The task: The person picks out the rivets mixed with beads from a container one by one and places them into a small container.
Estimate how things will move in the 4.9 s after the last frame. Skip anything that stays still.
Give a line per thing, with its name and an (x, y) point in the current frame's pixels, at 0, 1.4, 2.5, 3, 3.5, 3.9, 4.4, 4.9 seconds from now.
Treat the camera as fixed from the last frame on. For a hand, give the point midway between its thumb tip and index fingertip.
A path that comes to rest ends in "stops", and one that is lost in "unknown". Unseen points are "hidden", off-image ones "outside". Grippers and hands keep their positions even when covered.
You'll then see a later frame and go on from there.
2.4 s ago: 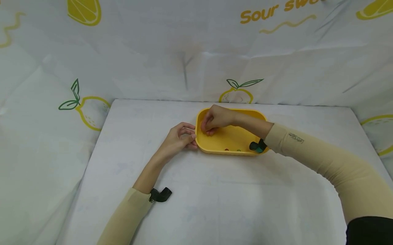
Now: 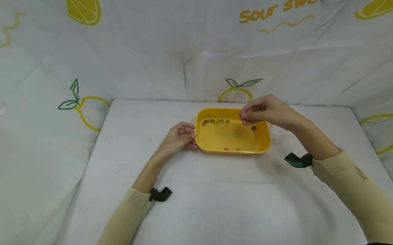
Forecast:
small metal rivet: (240, 116) (281, 118) (285, 125) (285, 125) hidden hidden hidden hidden
right hand: (247, 116) (287, 119) (291, 125) (291, 124) (291, 125) (292, 125) (291, 124) (285, 120)

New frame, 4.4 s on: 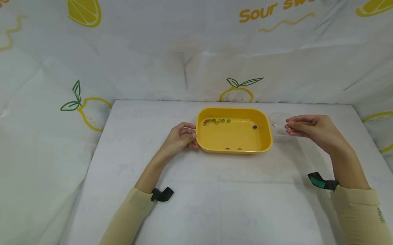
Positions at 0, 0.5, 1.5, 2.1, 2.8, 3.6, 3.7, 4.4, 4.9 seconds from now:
right hand: (292, 123) (286, 119) (248, 114) (234, 113) (219, 116) (209, 124) (209, 124) (209, 126) (210, 128)

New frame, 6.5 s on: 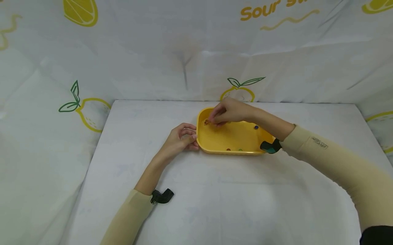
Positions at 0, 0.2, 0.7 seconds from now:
right hand: (215, 122) (220, 120) (228, 119)

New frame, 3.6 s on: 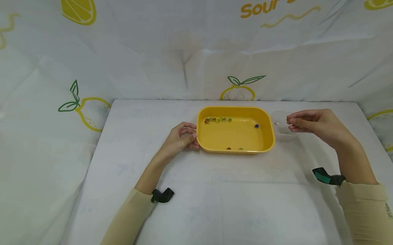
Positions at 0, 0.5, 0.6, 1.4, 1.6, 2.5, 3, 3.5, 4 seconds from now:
right hand: (294, 120) (297, 121) (298, 121) (298, 122) (298, 122) (277, 118) (261, 117) (253, 118) (244, 116)

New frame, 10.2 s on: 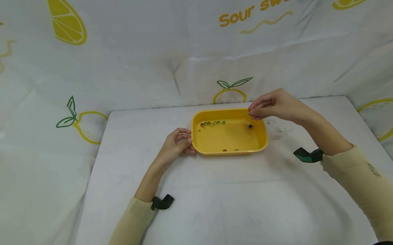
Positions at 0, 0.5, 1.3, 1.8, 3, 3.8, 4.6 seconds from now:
small metal rivet: (249, 112) (269, 113) (280, 115) (281, 118) hidden hidden hidden
right hand: (257, 112) (276, 111) (289, 116) (291, 118) (290, 120) (286, 119) (269, 115)

